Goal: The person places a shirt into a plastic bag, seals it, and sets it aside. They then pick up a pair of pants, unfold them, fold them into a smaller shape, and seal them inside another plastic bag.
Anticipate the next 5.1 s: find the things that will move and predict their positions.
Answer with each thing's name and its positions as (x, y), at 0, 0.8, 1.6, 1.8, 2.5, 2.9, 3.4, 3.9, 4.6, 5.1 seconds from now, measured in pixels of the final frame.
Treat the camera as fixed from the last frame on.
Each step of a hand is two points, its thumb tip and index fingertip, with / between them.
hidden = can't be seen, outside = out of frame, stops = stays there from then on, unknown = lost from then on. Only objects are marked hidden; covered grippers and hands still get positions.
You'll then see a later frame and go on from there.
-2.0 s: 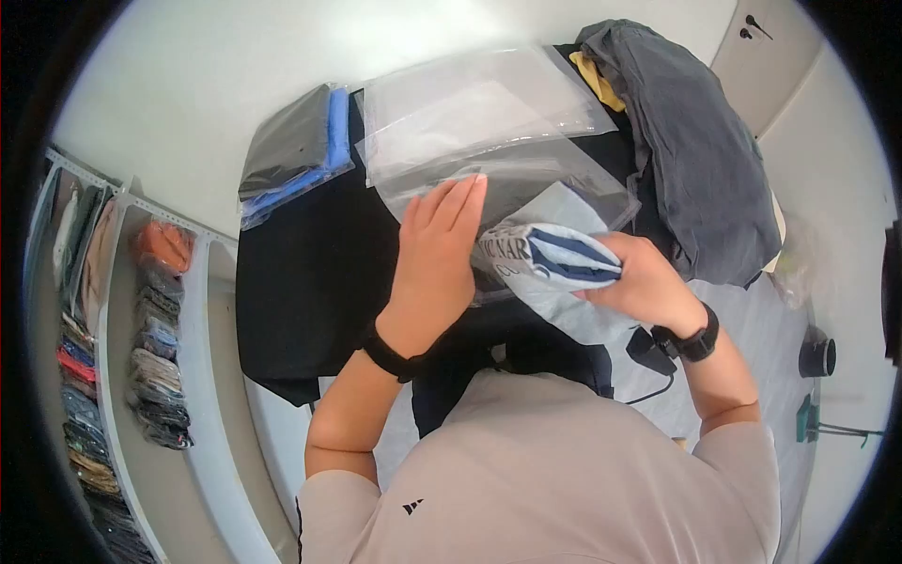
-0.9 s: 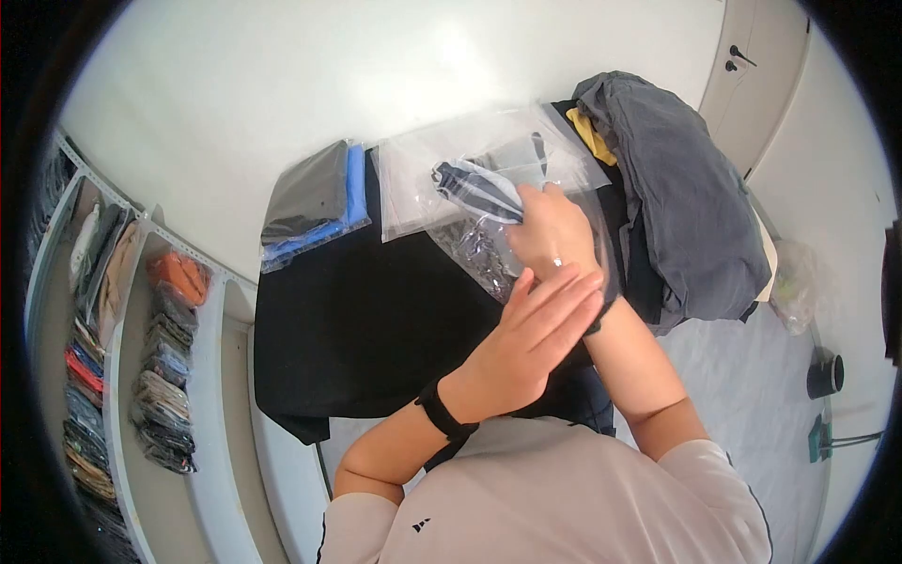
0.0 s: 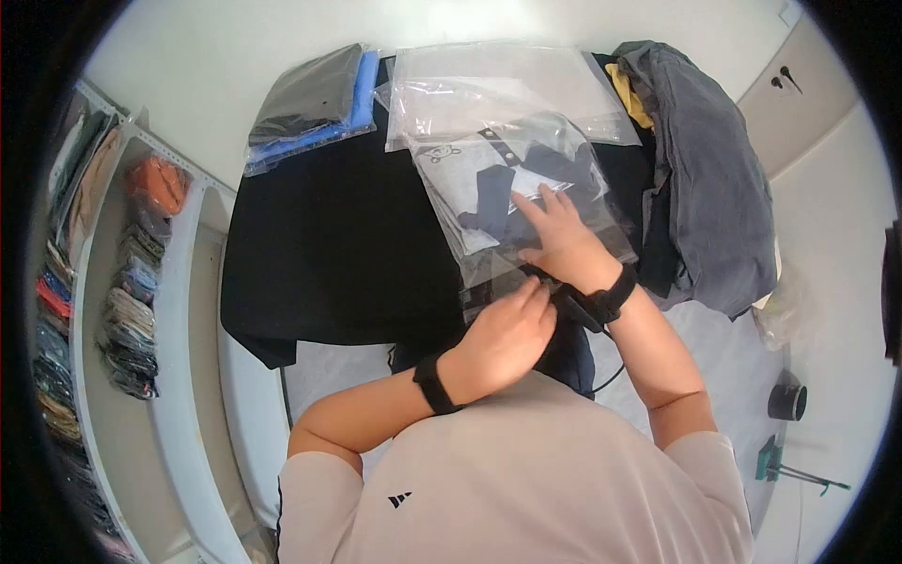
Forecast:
light gray shirt with navy collar: (507, 186) (451, 138) (484, 138) (486, 139) (488, 146) (489, 147) (497, 226) stops
clear plastic bag: (517, 209) (480, 194) (487, 207) (489, 207) (493, 218) (497, 217) (501, 284) (494, 285) (491, 278) (495, 245)
left hand: (538, 337)/(555, 313) (508, 327)/(530, 298) (477, 332)/(497, 302) (479, 334)/(500, 301) (371, 236)/(385, 241) (406, 193)/(405, 212) (373, 288)/(373, 268) (406, 307)/(436, 271) (397, 295)/(405, 289) (395, 257)/(403, 282)
right hand: (525, 256)/(517, 195) (457, 174)/(451, 143) (462, 183)/(459, 156) (459, 189)/(459, 161) (601, 191)/(594, 212) (575, 180)/(577, 199) (616, 268)/(619, 247) (589, 281)/(562, 251) (599, 282)/(590, 275) (611, 252)/(596, 266)

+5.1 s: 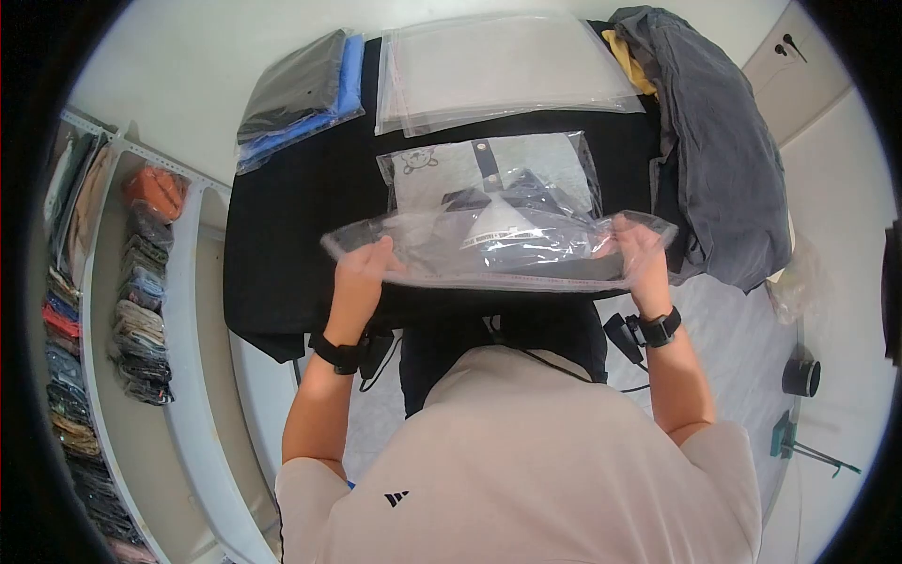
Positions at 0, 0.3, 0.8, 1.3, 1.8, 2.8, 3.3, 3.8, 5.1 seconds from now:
light gray shirt with navy collar: (493, 202) (493, 197) (497, 200) (490, 193) (485, 193) (481, 193) (482, 195) (476, 191) (469, 187)
clear plastic bag: (495, 223) (494, 220) (498, 194) (492, 193) (486, 190) (481, 193) (482, 195) (477, 191) (473, 184)
left hand: (389, 243)/(400, 268) (381, 235)/(394, 255) (381, 231)/(392, 251) (387, 224)/(396, 250) (433, 211)/(412, 161) (478, 250)/(484, 194) (458, 240)/(474, 179) (462, 242)/(474, 178) (348, 191)/(363, 206)
right hand: (618, 225)/(603, 240) (626, 214)/(608, 220) (626, 206)/(610, 222) (631, 183)/(627, 180) (513, 228)/(507, 188) (520, 228)/(509, 190) (535, 219)/(508, 178) (531, 218)/(507, 179) (645, 126)/(577, 133)

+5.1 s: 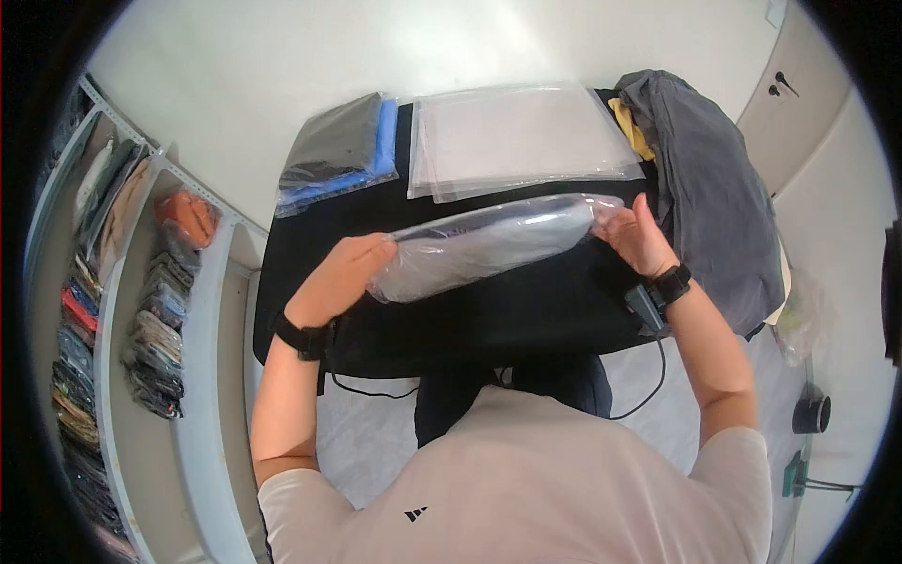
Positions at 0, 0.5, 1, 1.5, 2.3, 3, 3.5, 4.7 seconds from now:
light gray shirt with navy collar: (490, 250) (478, 247) (475, 263) (475, 270) (355, 161) (333, 132) stops
clear plastic bag: (493, 247) (481, 244) (475, 263) (475, 270) (355, 161) (333, 132) stops
dark gray pants: (709, 197) (709, 197) (709, 197) (709, 197) (709, 197) (709, 197) (709, 197) (719, 171)
left hand: (393, 246)/(402, 259) (358, 277)/(391, 241) (393, 270)/(399, 289) (394, 272)/(415, 276) (267, 185)/(292, 176) (319, 148)/(321, 151) (359, 177)/(367, 172) (425, 198)/(431, 198)
right hand: (635, 194)/(579, 203) (551, 245)/(542, 221) (558, 241)/(553, 251) (569, 269)/(563, 261) (579, 254)/(568, 263) (576, 252)/(569, 261) (575, 256)/(565, 265) (672, 141)/(691, 146)

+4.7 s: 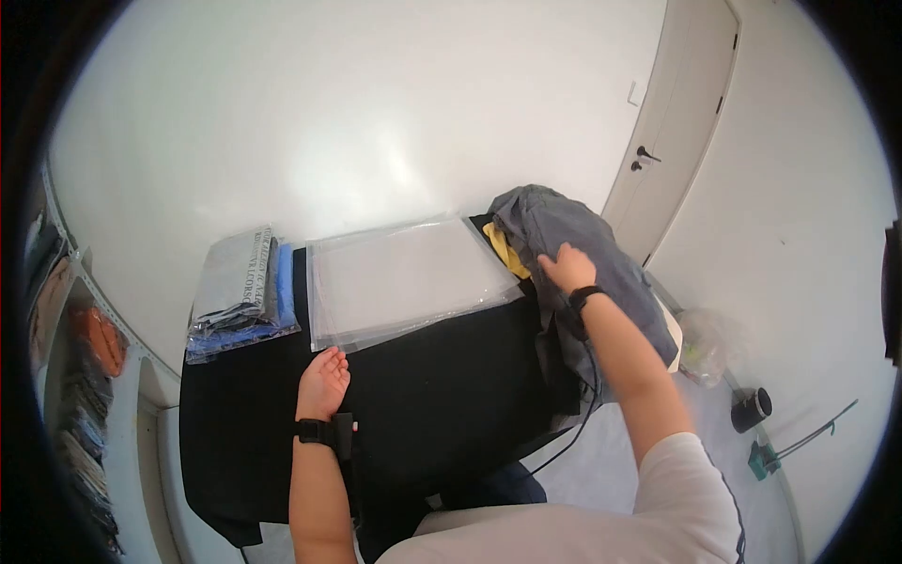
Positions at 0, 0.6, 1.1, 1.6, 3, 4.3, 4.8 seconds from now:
dark gray pants: (592, 268) (634, 251) (624, 402) (663, 413) (651, 448) (686, 415) (691, 421)
left hand: (328, 351)/(334, 350) (327, 350)/(333, 349) (333, 351)/(339, 348) (473, 383)/(477, 379) (702, 389)/(700, 394) (686, 312)/(685, 313) (681, 335)/(686, 349)
right hand: (545, 258)/(563, 257) (700, 216)/(685, 212) (674, 317)/(665, 321) (768, 341)/(755, 336) (688, 418)/(692, 408) (776, 402)/(764, 394) (769, 406)/(760, 401)

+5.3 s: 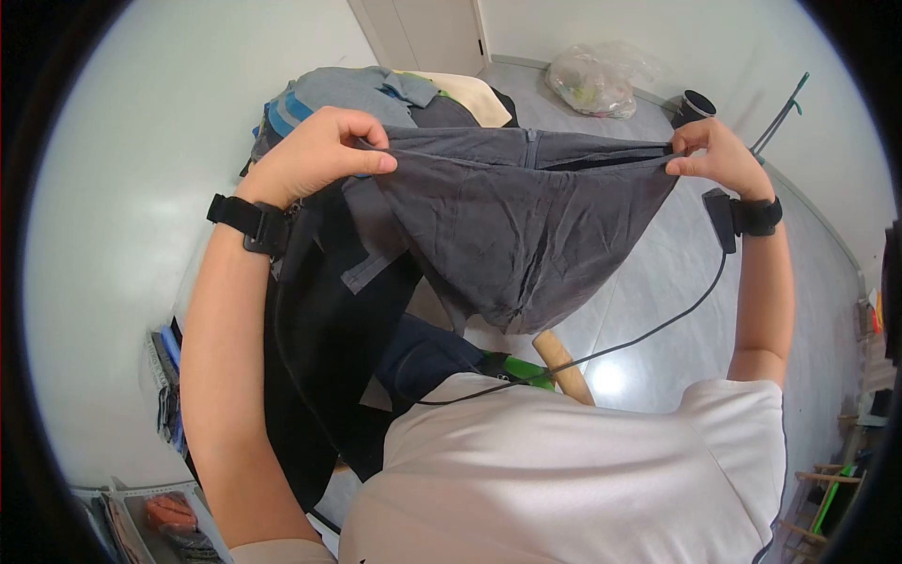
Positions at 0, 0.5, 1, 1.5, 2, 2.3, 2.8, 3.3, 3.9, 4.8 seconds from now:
dark gray pants: (519, 226) (528, 236) (527, 223) (518, 216) (494, 248) (492, 245) (495, 220) (506, 218) (514, 230) (503, 243)
left hand: (393, 163)/(373, 164) (392, 158)/(372, 157) (396, 141)/(399, 134) (433, 127)/(423, 124) (464, 147)/(473, 138) (465, 152)/(477, 145) (453, 144)/(470, 139) (453, 137)/(475, 133) (427, 152)/(442, 151) (505, 191)/(495, 180)
right hand: (667, 170)/(691, 165) (669, 169)/(685, 167) (680, 168)/(682, 157) (602, 132)/(602, 133) (491, 154)/(476, 144) (485, 158)/(486, 157) (546, 138)/(539, 128) (559, 198)/(566, 180) (547, 157)/(555, 117) (564, 234)/(556, 210)

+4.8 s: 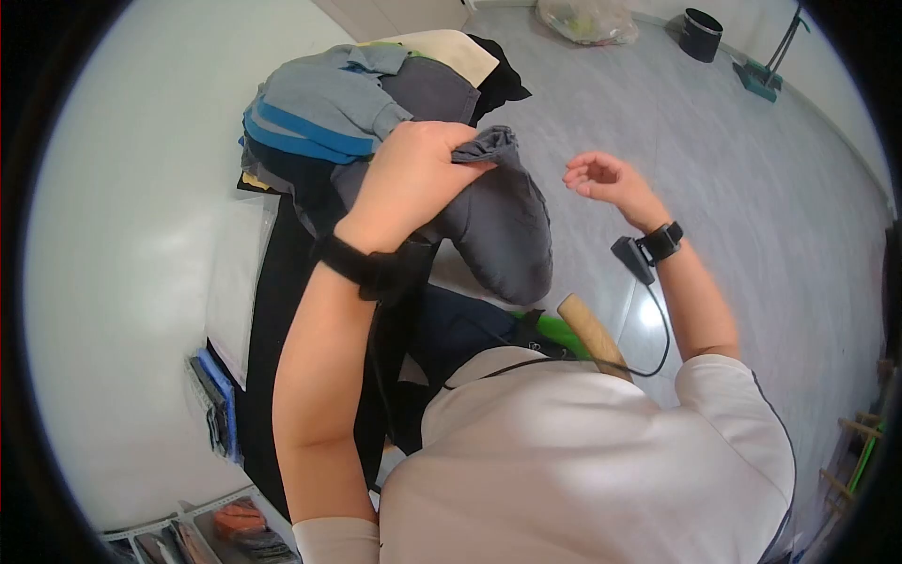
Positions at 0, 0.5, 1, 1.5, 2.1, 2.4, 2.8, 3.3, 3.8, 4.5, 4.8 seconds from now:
dark gray pants: (500, 226) (437, 203) (320, 299) (259, 479) (274, 429) (301, 414) (358, 351) (336, 348) (320, 325) (311, 312) (318, 291)
left hand: (491, 163)/(478, 150) (381, 139)/(371, 111) (94, 329)/(92, 311) outside (247, 514)/(250, 513) (260, 502)/(264, 502) (271, 502)/(271, 506) (260, 512)/(244, 499) (232, 405)/(219, 378) (298, 213)/(309, 198) (276, 203)/(274, 193)
right hand: (580, 193)/(567, 164) (537, 232)/(537, 208) (569, 219)/(566, 208) (548, 48)/(536, 36) (242, 240)/(242, 212) (270, 250)/(270, 223) (253, 183)/(255, 174) (397, 219)/(420, 202) (395, 221)/(401, 207) (369, 279)/(348, 272) (400, 223)/(385, 201)

